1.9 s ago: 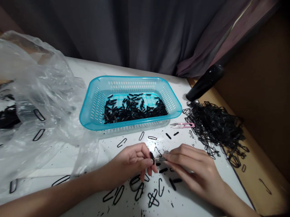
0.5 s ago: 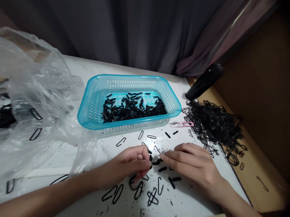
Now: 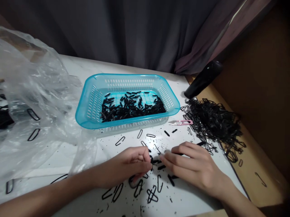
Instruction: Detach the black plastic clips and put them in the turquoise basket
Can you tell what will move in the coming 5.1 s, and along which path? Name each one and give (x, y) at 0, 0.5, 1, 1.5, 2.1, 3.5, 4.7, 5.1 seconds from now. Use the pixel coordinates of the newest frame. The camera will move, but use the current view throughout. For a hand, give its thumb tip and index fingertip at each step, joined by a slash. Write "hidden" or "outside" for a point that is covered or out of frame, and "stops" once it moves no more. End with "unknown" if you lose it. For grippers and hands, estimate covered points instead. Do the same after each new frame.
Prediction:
small black plastic clip: (151, 160) (152, 160) (151, 161) (151, 161) (151, 165) (151, 161) (154, 152) (154, 153)
left hand: (154, 166)/(146, 170) (154, 163)/(145, 167) (153, 163)/(145, 166) (153, 163)/(144, 168) (153, 166)/(144, 172) (154, 164)/(144, 170) (154, 156)/(147, 160) (154, 158)/(147, 160)
right hand: (169, 164)/(164, 165) (176, 165)/(162, 161) (174, 164)/(161, 158) (172, 164)/(162, 160) (169, 166)/(161, 166) (171, 164)/(160, 162) (174, 157)/(163, 155) (172, 157)/(162, 154)

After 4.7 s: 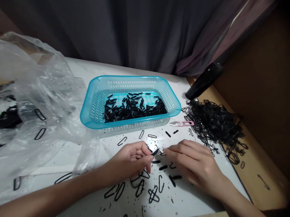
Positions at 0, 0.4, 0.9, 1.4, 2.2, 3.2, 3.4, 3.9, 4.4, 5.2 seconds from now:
metal tweezers with black handle: (163, 154) (163, 155) (163, 155) (161, 163) (165, 153) (167, 150) (165, 151) (164, 151) (162, 152) (174, 146)
left hand: (156, 156)/(149, 160) (155, 158)/(148, 160) (153, 159)/(148, 164) (154, 156)/(148, 161) (134, 118)/(129, 126) (147, 148)/(147, 150) (144, 148)/(146, 153) (146, 147)/(144, 156) (146, 149)/(144, 160) (147, 150)/(138, 154)
right hand: (175, 157)/(165, 155) (174, 158)/(164, 154) (172, 159)/(162, 157) (171, 165)/(159, 168) (167, 155)/(161, 153) (169, 152)/(162, 149) (169, 154)/(161, 152) (169, 154)/(162, 152) (168, 155)/(161, 153) (174, 148)/(168, 143)

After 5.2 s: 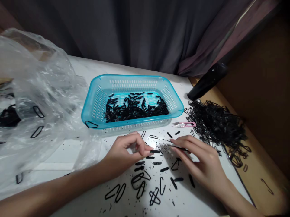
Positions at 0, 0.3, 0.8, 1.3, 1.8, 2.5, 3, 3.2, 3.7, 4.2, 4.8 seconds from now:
metal tweezers with black handle: (177, 148) (176, 148) (176, 150) (174, 151) (166, 155) (163, 154) (162, 156) (163, 159) (164, 158) (163, 158) (163, 162)
small black plastic clip: (155, 151) (155, 152) (154, 151) (154, 151) (155, 153) (155, 154) (155, 157) (156, 160) (156, 158) (156, 158) (156, 162)
left hand: (148, 151)/(139, 155) (149, 153)/(140, 156) (149, 151)/(140, 154) (148, 152)/(140, 154) (149, 153)/(141, 157) (151, 155)/(144, 157) (151, 157)/(143, 161) (149, 158)/(144, 165) (150, 157)/(142, 160) (150, 157)/(142, 160) (151, 159)/(141, 163)
right hand: (177, 149)/(171, 145) (177, 151)/(170, 146) (176, 152)/(169, 147) (175, 155)/(168, 149) (171, 158)/(163, 156) (173, 158)/(165, 155) (172, 160)/(165, 158) (173, 162)/(164, 161) (177, 161)/(165, 159) (174, 160)/(164, 158) (173, 165)/(160, 168)

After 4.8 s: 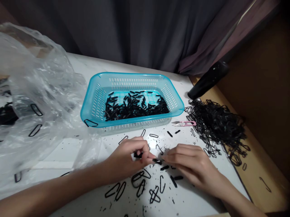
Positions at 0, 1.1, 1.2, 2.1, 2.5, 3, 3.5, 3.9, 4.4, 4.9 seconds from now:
metal tweezers with black handle: (163, 160) (164, 155) (164, 155) (164, 155) (163, 156) (171, 150) (166, 155) (165, 155) (164, 154) (162, 160)
small black plastic clip: (156, 160) (155, 154) (154, 155) (154, 155) (154, 156) (155, 156) (155, 155) stops
left hand: (151, 157)/(141, 161) (150, 156)/(139, 159) (150, 156)/(138, 158) (149, 156)/(136, 159) (150, 156)/(135, 159) (151, 157)/(136, 158) (151, 157)/(135, 158) (153, 157)/(135, 157) (153, 157)/(133, 153) (153, 155)/(132, 152)
right hand: (173, 164)/(160, 167) (174, 159)/(165, 155) (174, 159)/(165, 155) (173, 158)/(164, 154) (172, 159)/(163, 158) (178, 155)/(169, 153) (173, 159)/(165, 155) (175, 158)/(164, 155) (176, 159)/(164, 155) (176, 167)/(162, 164)

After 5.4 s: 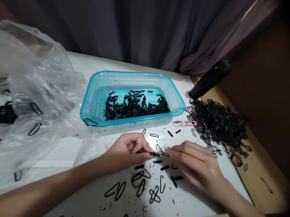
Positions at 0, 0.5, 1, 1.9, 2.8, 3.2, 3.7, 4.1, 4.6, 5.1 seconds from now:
metal tweezers with black handle: (166, 155) (165, 156) (176, 143) (171, 149) (163, 149) (158, 149) (161, 146) (158, 155) (158, 155) (174, 166)
small black plastic clip: (155, 154) (155, 154) (152, 140) hidden hidden hidden hidden hidden hidden hidden
small black plastic clip: hidden hidden hidden (138, 159) (149, 151) (148, 153) (149, 149) (147, 149) (147, 149) (150, 151)
left hand: (152, 156)/(132, 153) (152, 156)/(133, 154) (142, 145)/(147, 150) (132, 156)/(141, 159) (150, 153)/(151, 149) (149, 155)/(150, 150) (150, 156)/(149, 164) (148, 156)/(147, 166) stops
right hand: (176, 159)/(165, 155) (176, 160)/(164, 157) (178, 146)/(171, 141) (171, 151)/(164, 148) (160, 154)/(156, 146) (157, 153)/(156, 149) (161, 152)/(159, 147) (166, 158)/(155, 159) (166, 158)/(155, 157) (165, 165)/(160, 171)

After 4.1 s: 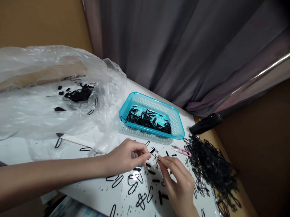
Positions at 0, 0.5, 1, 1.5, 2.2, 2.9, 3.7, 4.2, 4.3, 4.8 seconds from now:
metal tweezers with black handle: (159, 159) (158, 160) (168, 170) (160, 160) (159, 160) (158, 160) (161, 167) (159, 163) stops
small black plastic clip: (152, 151) (152, 151) (154, 154) (153, 154) (151, 153) (150, 155) (150, 160) stops
left hand: (152, 156)/(147, 165) (151, 156)/(147, 164) (152, 156)/(148, 164) (151, 157)/(147, 165) (149, 156)/(146, 162) (148, 157)/(144, 164) (145, 163)/(144, 170) (150, 161)/(143, 167) (150, 161)/(143, 167) (148, 163)/(142, 168)
right hand: (163, 165)/(156, 160) (162, 165)/(156, 159) (162, 168)/(157, 170) (164, 167)/(159, 162) (163, 166)/(158, 160) (165, 167)/(157, 160) (162, 169)/(155, 168) (166, 170)/(158, 163) stops

